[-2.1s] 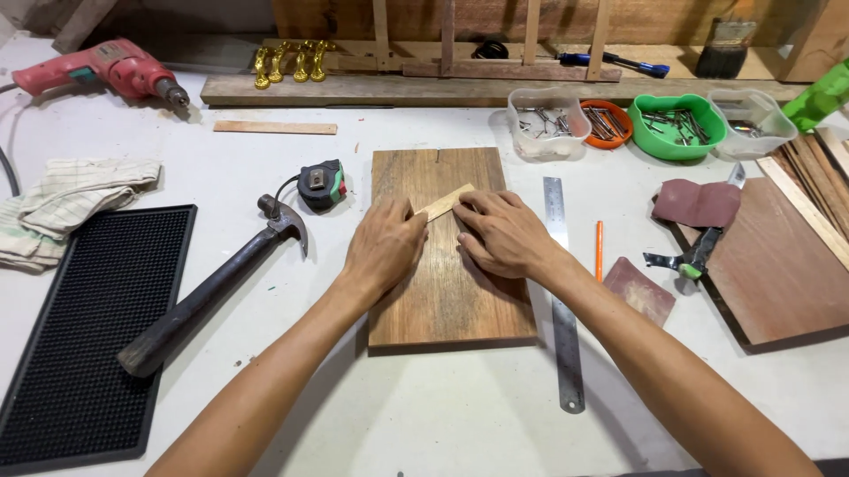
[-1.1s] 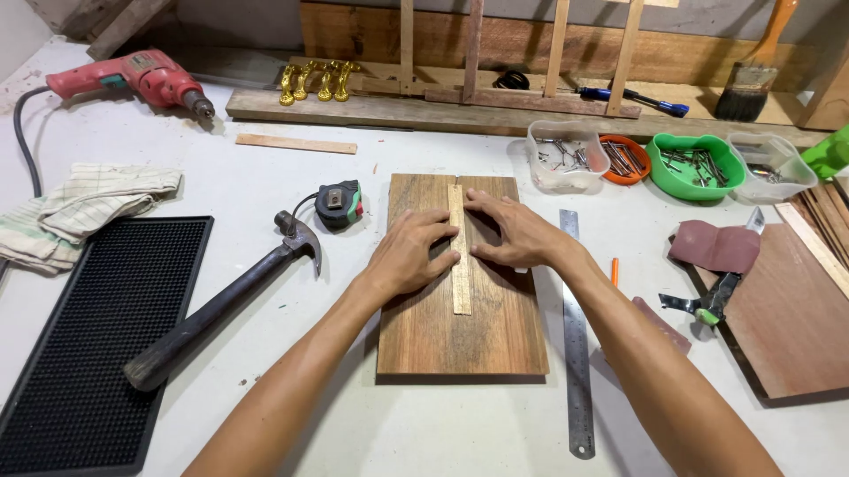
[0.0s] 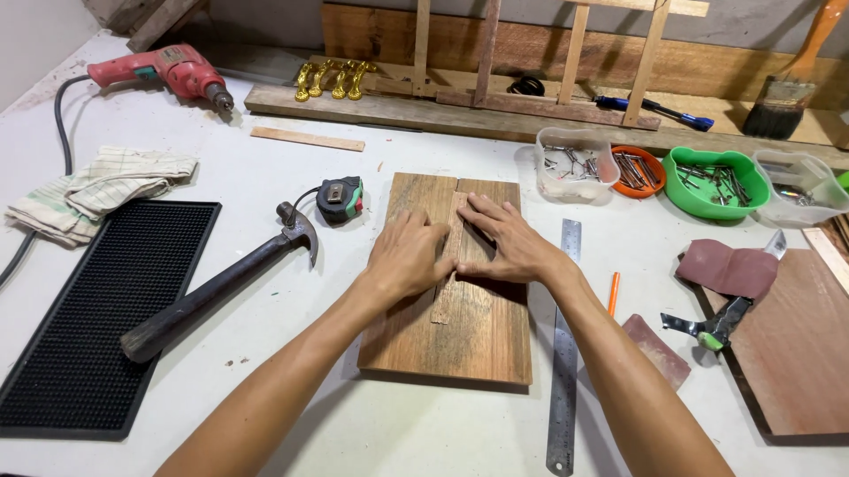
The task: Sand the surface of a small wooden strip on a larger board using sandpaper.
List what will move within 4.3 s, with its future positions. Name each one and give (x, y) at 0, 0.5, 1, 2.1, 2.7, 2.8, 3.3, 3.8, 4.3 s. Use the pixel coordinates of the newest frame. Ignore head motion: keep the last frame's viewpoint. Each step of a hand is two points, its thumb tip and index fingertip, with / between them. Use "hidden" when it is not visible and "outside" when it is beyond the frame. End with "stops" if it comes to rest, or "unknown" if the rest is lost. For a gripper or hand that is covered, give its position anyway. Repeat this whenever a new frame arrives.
folded maroon sandpaper: (650, 355) (650, 355) (650, 355) (546, 333) (400, 278) (406, 271) (426, 224) (419, 266) (431, 214)
left hand: (453, 265)/(440, 236) (459, 278)/(456, 228) (531, 291)/(541, 242) (520, 330)/(543, 313) (411, 278)/(433, 257) (419, 279)/(439, 258) (440, 234)/(453, 210) (431, 278)/(449, 256) (442, 217)/(457, 204)
right hand: (458, 278)/(460, 206) (460, 254)/(463, 201) (577, 315)/(591, 247) (543, 383)/(553, 272) (455, 310)/(464, 223) (455, 306)/(463, 224) (447, 313)/(473, 208) (449, 303)/(463, 218) (446, 315)/(476, 207)

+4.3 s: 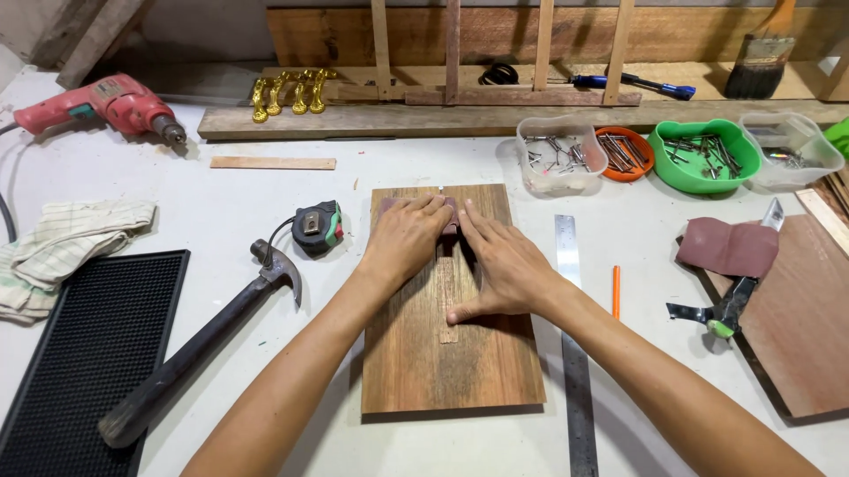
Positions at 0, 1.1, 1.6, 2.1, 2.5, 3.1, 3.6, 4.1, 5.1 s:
folded maroon sandpaper: (419, 223) (420, 215) (413, 300) (419, 218) (420, 258) (420, 250) (424, 246) (422, 283) (420, 306)
left hand: (431, 224)/(445, 207) (438, 216)/(444, 205) (434, 304)/(442, 287) (443, 235)/(445, 207) (445, 265)/(446, 247) (447, 257)/(443, 245) (446, 250)/(443, 247) (448, 293)/(447, 277) (446, 307)/(442, 304)
right hand: (452, 329)/(466, 209) (454, 318)/(468, 198) (457, 310)/(458, 218) (451, 317)/(465, 202) (454, 319)/(460, 217) stops

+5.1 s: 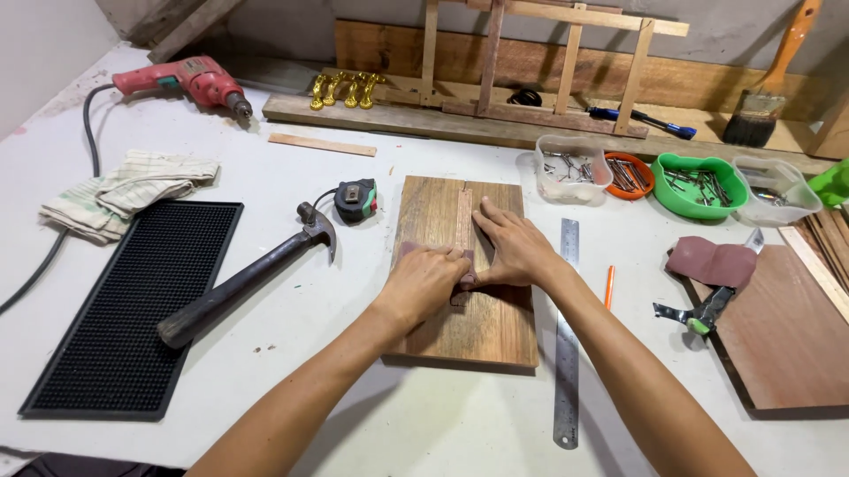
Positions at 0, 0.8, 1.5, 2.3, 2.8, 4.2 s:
folded maroon sandpaper: (436, 266) (447, 199) (440, 263) (451, 226) (444, 269) (442, 281)
left hand: (458, 276)/(454, 274) (463, 203)/(470, 192) (460, 274)/(466, 254) (471, 232)/(473, 220) (462, 279)/(465, 273) (459, 285)/(461, 284)
right hand: (467, 290)/(478, 210) (465, 289)/(489, 193) (473, 285)/(486, 202) (470, 294)/(492, 195) (472, 292)/(483, 208) (494, 261)/(468, 236)

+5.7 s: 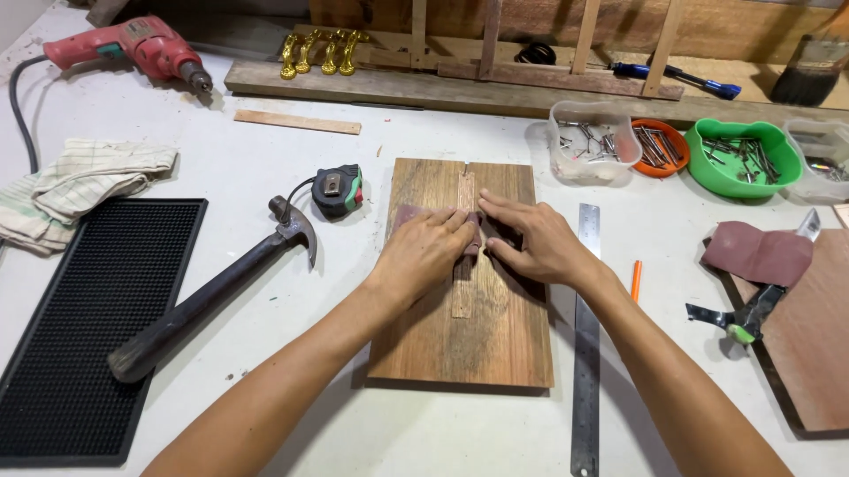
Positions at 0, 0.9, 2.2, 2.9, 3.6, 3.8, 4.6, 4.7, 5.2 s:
short thin wooden strip: (464, 245) (465, 242) (470, 237) (470, 237) (460, 235) (455, 231) (381, 248) (359, 242) (288, 132)
folded maroon sandpaper: (436, 233) (435, 270) (430, 253) (405, 257) (396, 250) stops
left hand: (457, 240)/(466, 221) (448, 286)/(465, 263) (457, 260)/(458, 251) (408, 238)/(382, 202) (467, 228)/(456, 235) (459, 227)/(448, 237) (379, 241)/(387, 235) (349, 243)/(358, 239) (240, 129)/(239, 114)
right hand: (492, 244)/(481, 201) (475, 292)/(479, 214) (471, 292)/(484, 201) (470, 294)/(487, 206) (469, 284)/(482, 209) (470, 276)/(480, 205) (433, 243)/(410, 212) (403, 239)/(385, 219) (318, 149)/(319, 136)

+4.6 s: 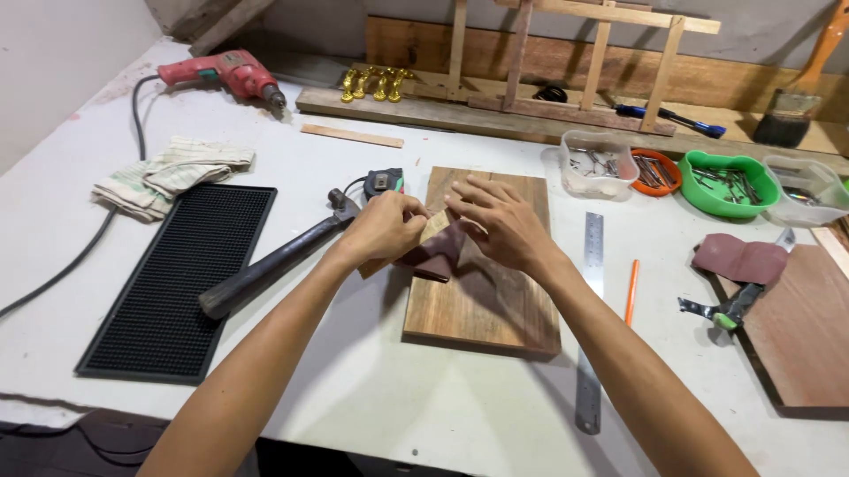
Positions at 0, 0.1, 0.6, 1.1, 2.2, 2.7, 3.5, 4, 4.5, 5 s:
short thin wooden strip: (414, 238) (395, 233) (343, 139) (348, 129) (353, 134) (352, 138) (352, 138) hidden hidden hidden
left hand: (421, 220)/(426, 218) (396, 220)/(401, 221) (318, 126)/(319, 115) (320, 114)/(324, 113) (320, 126)/(320, 123) (351, 163)/(340, 164) (637, 276)/(646, 255) outside outside outside
right hand: (463, 228)/(447, 200) (439, 224)/(425, 206) (373, 148)/(374, 139) (374, 128)/(377, 124) (380, 133)/(385, 139) (420, 175)/(424, 175) (736, 372)/(741, 331) outside outside outside

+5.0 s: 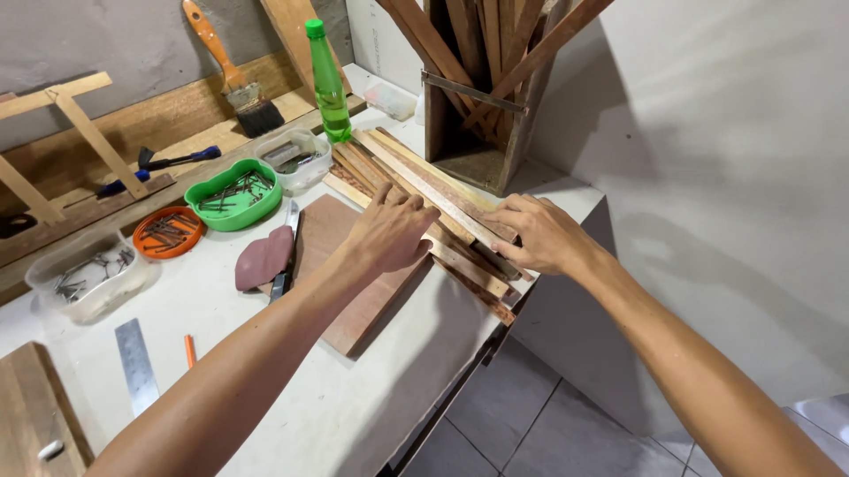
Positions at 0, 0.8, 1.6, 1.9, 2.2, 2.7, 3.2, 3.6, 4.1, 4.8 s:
long pale wooden slat: (438, 200) (424, 192) (415, 185) (402, 165) (393, 155) (414, 209) (419, 224) stops
long reddish wooden slat: hidden hidden hidden hidden hidden (424, 162) (424, 162) (424, 166) (424, 157) (381, 186)
left hand: (428, 245)/(432, 211) (426, 193)/(426, 179) (419, 183)/(414, 161) (415, 169)/(409, 163) (414, 163)/(408, 156) (409, 203)/(401, 195) (412, 198)/(411, 181) (431, 202)/(439, 186) (437, 201)/(436, 171) (387, 201)/(382, 175)
right hand: (497, 245)/(486, 219) (450, 214)/(461, 201) (461, 207)/(468, 201) (462, 196)/(470, 190) (472, 192)/(474, 191) (460, 235)/(456, 219) (473, 203)/(467, 205) (463, 210)/(467, 201) (469, 193)/(471, 178) (463, 201)/(459, 172)

